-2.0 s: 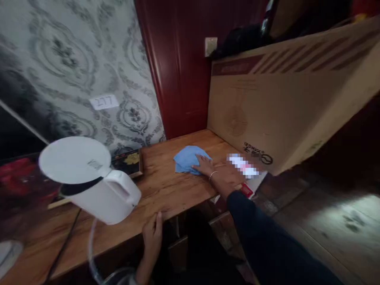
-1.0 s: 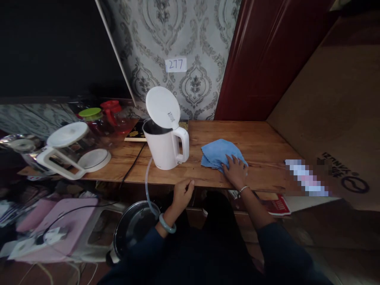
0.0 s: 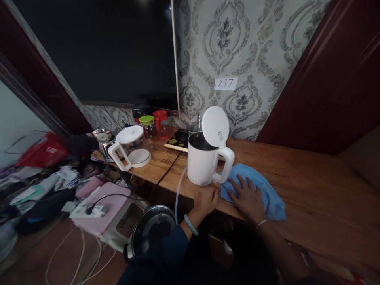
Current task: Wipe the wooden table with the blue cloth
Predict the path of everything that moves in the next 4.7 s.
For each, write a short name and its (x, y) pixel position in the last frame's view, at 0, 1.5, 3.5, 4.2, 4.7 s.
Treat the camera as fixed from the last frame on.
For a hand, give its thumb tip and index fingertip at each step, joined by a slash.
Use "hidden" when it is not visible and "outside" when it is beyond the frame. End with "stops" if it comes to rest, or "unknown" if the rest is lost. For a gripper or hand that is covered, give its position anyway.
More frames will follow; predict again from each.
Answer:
blue cloth: (254, 189) (303, 189) (251, 144) (253, 169) (267, 194)
left hand: (217, 191)/(218, 194) (222, 185)/(214, 186) unknown
right hand: (231, 190)/(231, 179) (276, 185)/(279, 176) (230, 143)/(229, 139) (225, 174)/(222, 165) (252, 211)/(244, 194)

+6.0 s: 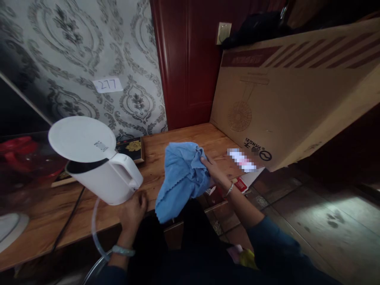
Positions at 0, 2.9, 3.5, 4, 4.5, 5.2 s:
blue cloth: (181, 177) (156, 147) (162, 176) (220, 208) (195, 178) (203, 172)
left hand: (143, 196)/(141, 197) (142, 205)/(143, 205) (143, 199)/(143, 197) (144, 199)/(144, 197) (143, 198)/(143, 196) (144, 193)/(140, 193)
right hand: (201, 157)/(198, 154) (146, 150)/(144, 145) (155, 177)/(148, 172) (216, 196)/(209, 197) (198, 172)/(191, 165) (208, 165)/(203, 157)

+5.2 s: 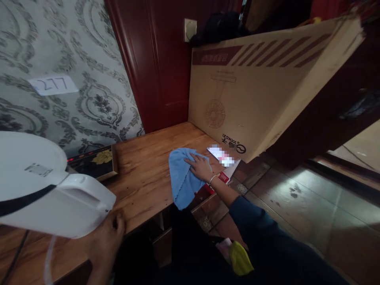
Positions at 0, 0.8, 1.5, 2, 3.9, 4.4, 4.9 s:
blue cloth: (186, 175) (202, 168) (185, 173) (188, 170) (182, 165) stops
left hand: (120, 214)/(116, 214) (119, 220)/(121, 217) (119, 225)/(124, 222) (119, 228)/(124, 225) (39, 180)/(46, 180) (41, 178)/(48, 178) (16, 198)/(30, 186)
right hand: (190, 168)/(185, 159) (204, 169)/(197, 158) (180, 188)/(177, 180) (164, 184)/(161, 177) unknown

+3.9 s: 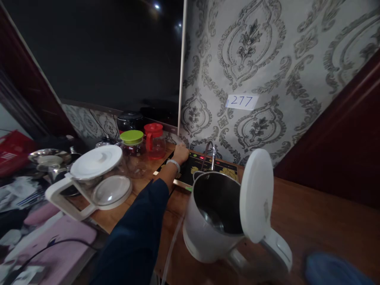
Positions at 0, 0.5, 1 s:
left hand: (187, 153)/(187, 155) (188, 153)/(189, 154) (181, 162)/(187, 158)

